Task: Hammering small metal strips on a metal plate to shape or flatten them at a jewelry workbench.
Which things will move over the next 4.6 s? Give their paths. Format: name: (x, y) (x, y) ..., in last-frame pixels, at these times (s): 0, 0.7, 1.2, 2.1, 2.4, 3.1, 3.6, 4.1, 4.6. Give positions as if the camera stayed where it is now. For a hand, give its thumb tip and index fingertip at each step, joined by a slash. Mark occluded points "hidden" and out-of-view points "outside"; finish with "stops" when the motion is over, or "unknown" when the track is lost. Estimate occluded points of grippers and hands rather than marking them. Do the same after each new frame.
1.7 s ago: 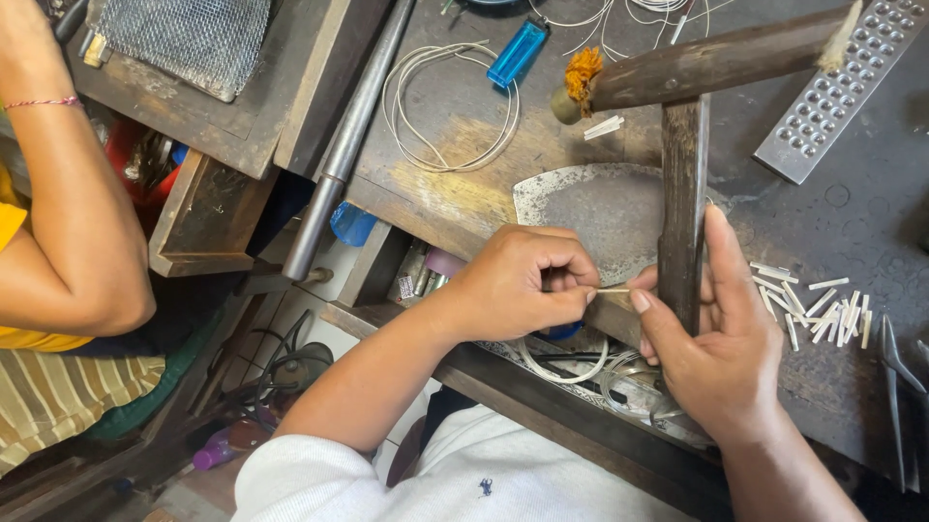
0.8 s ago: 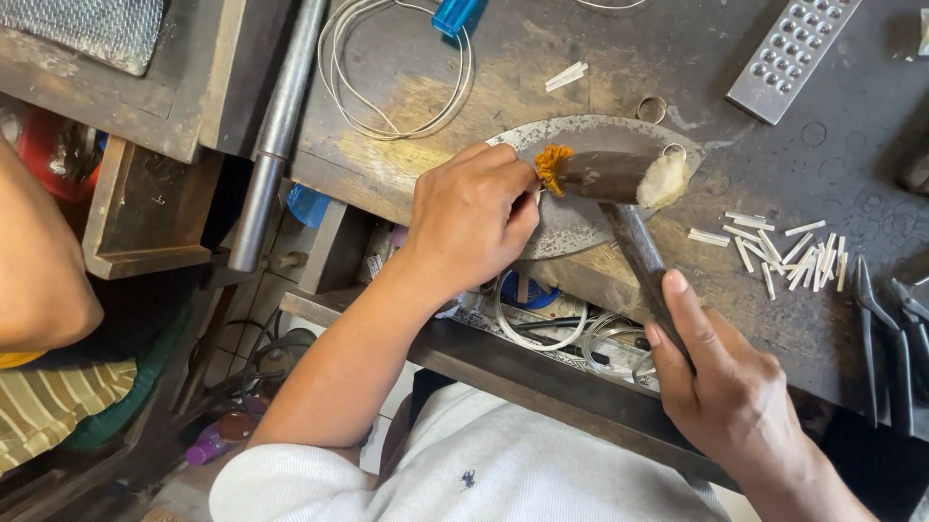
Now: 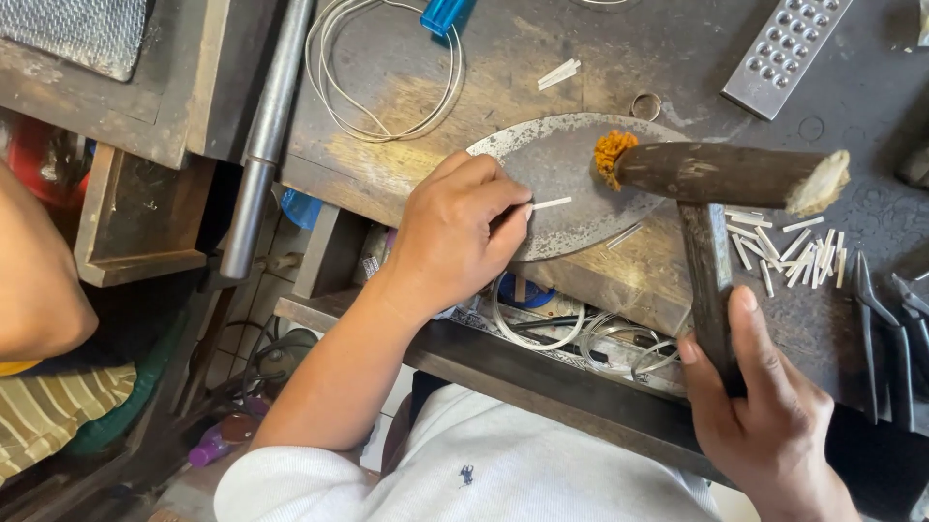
wooden-handled hammer with orange cloth: (704, 239) (624, 269) (667, 231) (729, 196) (705, 198) (631, 245) (640, 258) (735, 215) (702, 180)
small silver strip: (550, 204) (552, 201) (554, 198) (549, 200) (547, 197) (536, 208) (541, 213) (546, 218) (572, 267)
left hand: (526, 205)/(527, 197) (483, 168)/(497, 164) (533, 214)/(533, 177) (546, 171)/(539, 163) (548, 246)/(543, 216) (499, 215)/(500, 202) (506, 212)/(507, 199) (541, 205)/(533, 207) (599, 309)/(583, 315)
right hand: (693, 344)/(747, 301) (645, 360)/(672, 317) (673, 337)/(726, 291) (693, 316)/(763, 248) (683, 318)/(744, 260) (643, 345)/(679, 299) (653, 355)/(689, 308) (694, 334)/(769, 276) (646, 349)/(731, 231)

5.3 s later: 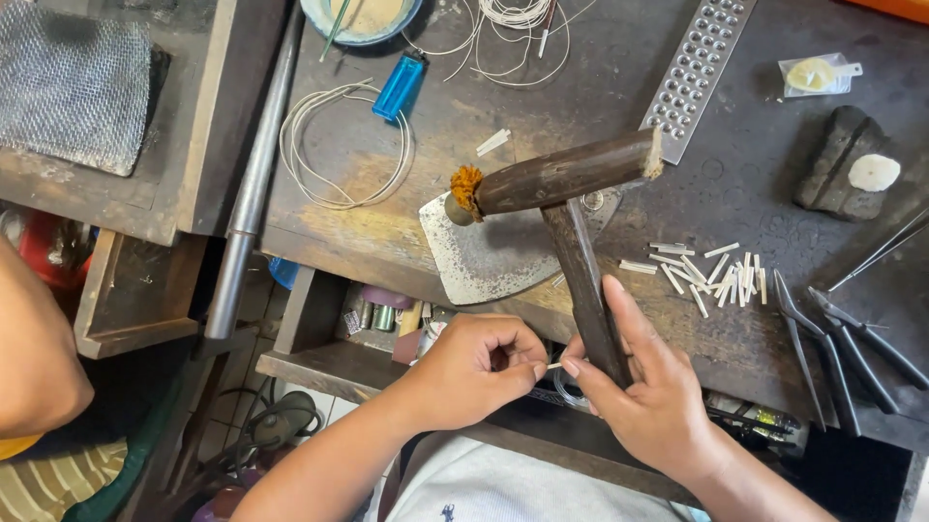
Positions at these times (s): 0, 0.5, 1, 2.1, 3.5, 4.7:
wooden-handled hammer with orange cloth: (570, 239) (617, 250) (579, 293) (673, 240) (770, 235) (769, 220)
small silver strip: (553, 365) (504, 250) hidden (492, 140) hidden hidden
left hand: (539, 366)/(535, 376) (483, 261)/(480, 271) (482, 258)/(466, 275) (471, 150)/(476, 161) (639, 283)/(651, 269) (566, 279)/(573, 274)
right hand: (576, 368)/(611, 278) (630, 355)/(665, 302) (615, 383)/(623, 332) (649, 357)/(706, 284) (713, 347)/(781, 276) (703, 343)/(778, 277)

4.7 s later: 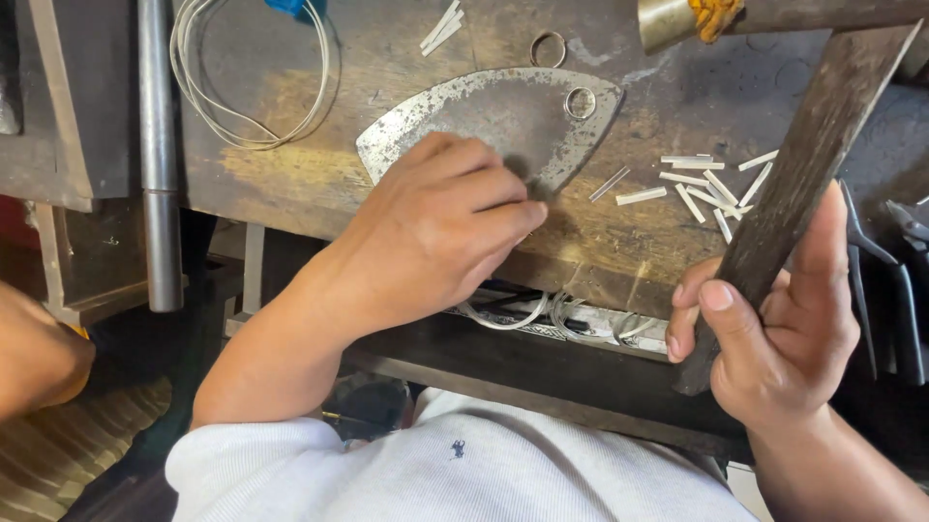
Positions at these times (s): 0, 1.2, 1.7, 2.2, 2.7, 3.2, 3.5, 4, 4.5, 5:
wooden-handled hammer with orange cloth: (835, 109) (846, 93) (840, 85) (841, 80) (841, 89) (838, 79) (830, 81) (791, 93) (701, 150) (574, 210)
small silver strip: (642, 199) (642, 199) (629, 227) (610, 240) (607, 258) (563, 288) (514, 247) (437, 183) (439, 190) (413, 208)
small silver strip: (640, 193) (640, 193) (623, 222) (596, 227) stops
left hand: (531, 220)/(539, 213) (643, 146)/(658, 149) (621, 271)/(616, 263) (593, 290)/(581, 288) (599, 296)/(598, 294) (558, 317)/(557, 321) (467, 220)/(472, 221) (396, 185)/(407, 173) (422, 219)/(428, 212) (336, 180)/(349, 165)
right hand: (717, 289)/(836, 199) (744, 283)/(847, 173) (736, 283)/(842, 175) (729, 279)/(838, 171) (729, 278)/(835, 167) (718, 274)/(834, 169) (711, 273)/(822, 167) (684, 283)/(785, 176) (656, 301)/(730, 235) (598, 330)/(623, 270)

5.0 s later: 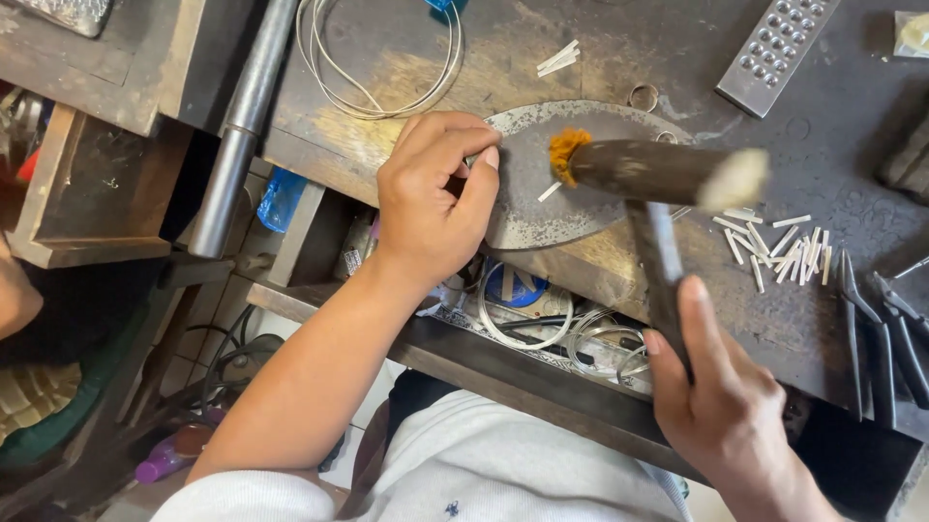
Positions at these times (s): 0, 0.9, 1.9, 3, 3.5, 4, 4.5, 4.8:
wooden-handled hammer with orange cloth: (653, 232) (613, 244) (743, 191) (735, 181) (667, 219) (653, 237) (617, 233) (702, 201)
small silver strip: (550, 191) hidden (563, 197) (570, 180) (556, 185) (556, 185) (565, 185) (570, 186)
left hand: (485, 152)/(500, 141) (484, 150)/(499, 140) (553, 197)/(549, 199) (562, 205)/(557, 191) (496, 159)/(512, 144) (490, 158)/(502, 143) (498, 162)/(507, 143) (562, 233)/(554, 197)
right hand: (659, 344)/(696, 288) (640, 348)/(665, 296) (697, 318)/(775, 257) (691, 319)/(759, 245) (671, 343)/(714, 284) (659, 342)/(704, 293) (643, 343)/(671, 282) (680, 327)/(737, 256)

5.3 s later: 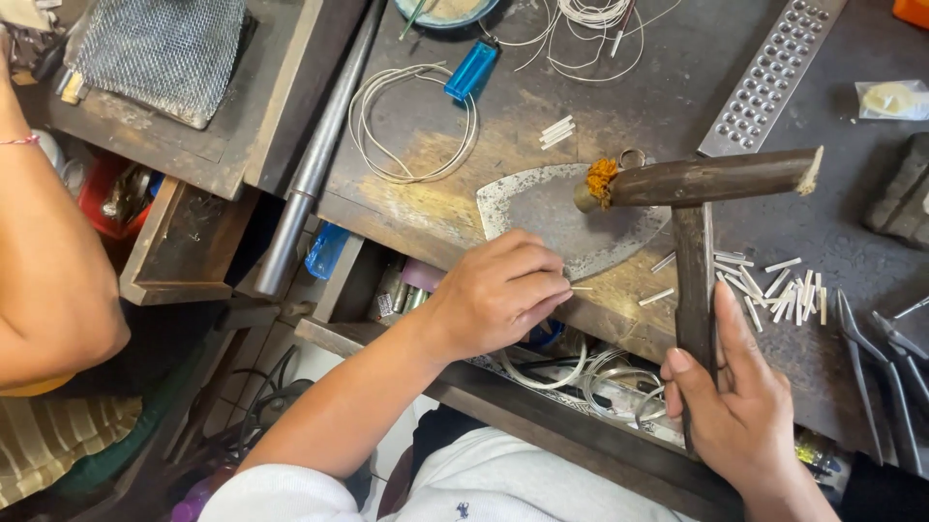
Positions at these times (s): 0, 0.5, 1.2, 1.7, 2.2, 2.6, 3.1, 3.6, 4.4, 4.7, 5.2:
wooden-handled hammer with orange cloth: (692, 239) (646, 206) (648, 214) (711, 204) (664, 256) (656, 277) (655, 274) (664, 232) (636, 224) (695, 224) (715, 189)
small silver strip: (579, 289) (604, 330) (603, 343) (573, 238) (575, 233) (568, 235) (567, 234) (593, 261) (613, 296) (613, 304) (612, 318)
left hand: (574, 291)/(562, 290) (591, 337)/(590, 335) (589, 342)/(584, 348) (554, 245)/(558, 250) (555, 233)/(547, 251) (556, 232)/(540, 251) (553, 230)/(542, 250) (567, 269)/(571, 286) (595, 298)/(599, 313) (588, 296)/(601, 280) (594, 317)/(592, 323)
right hand: (679, 360)/(725, 287) (621, 342)/(678, 244) (627, 348)/(685, 261) (679, 337)/(747, 263) (687, 364)/(720, 310) (681, 378)/(704, 323) (680, 374)/(702, 319) (651, 347)/(717, 291) (607, 312)/(681, 282) (636, 313)/(723, 284) (637, 323)/(741, 267)

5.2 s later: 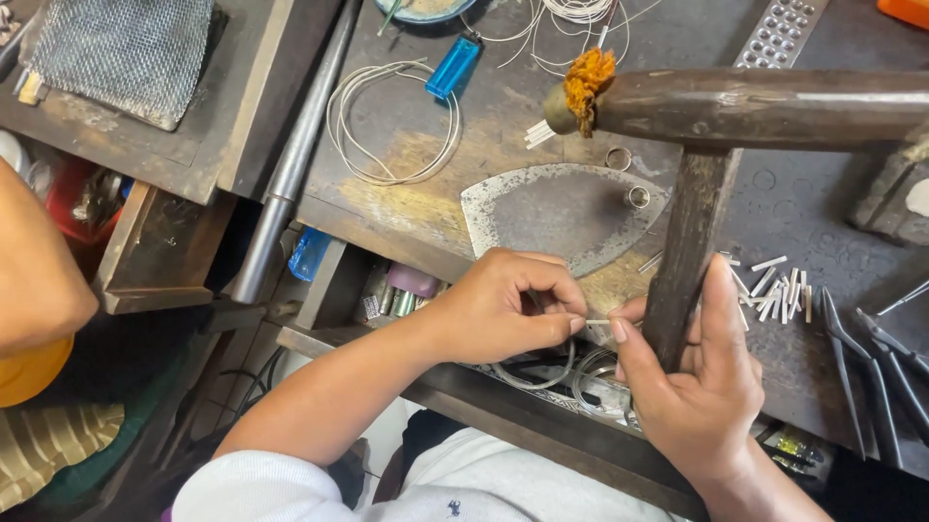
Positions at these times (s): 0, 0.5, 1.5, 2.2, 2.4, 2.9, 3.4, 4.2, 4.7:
wooden-handled hammer with orange cloth: (698, 191) (687, 187) (636, 278) (619, 285) (657, 283) (674, 294) (680, 290) (623, 302) (666, 284)
small silver strip: (597, 322) (594, 317) (545, 238) (550, 242) (551, 243) (551, 247) (555, 240) (545, 265) (543, 231)
left hand: (577, 322)/(576, 329) (571, 316)/(564, 326) (517, 242)/(511, 256) (521, 242)/(505, 255) (514, 241)/(509, 263) (528, 254)/(528, 247) (557, 280)/(542, 259) (535, 262)/(519, 275) (542, 259)/(525, 262)
right hand: (621, 327)/(724, 272) (618, 319)/(718, 261) (661, 379)/(687, 329) (648, 380)/(669, 329) (669, 384)/(710, 336) (676, 397)/(719, 353) (679, 401)/(731, 353) (634, 396)/(666, 348) (663, 386)/(710, 338)

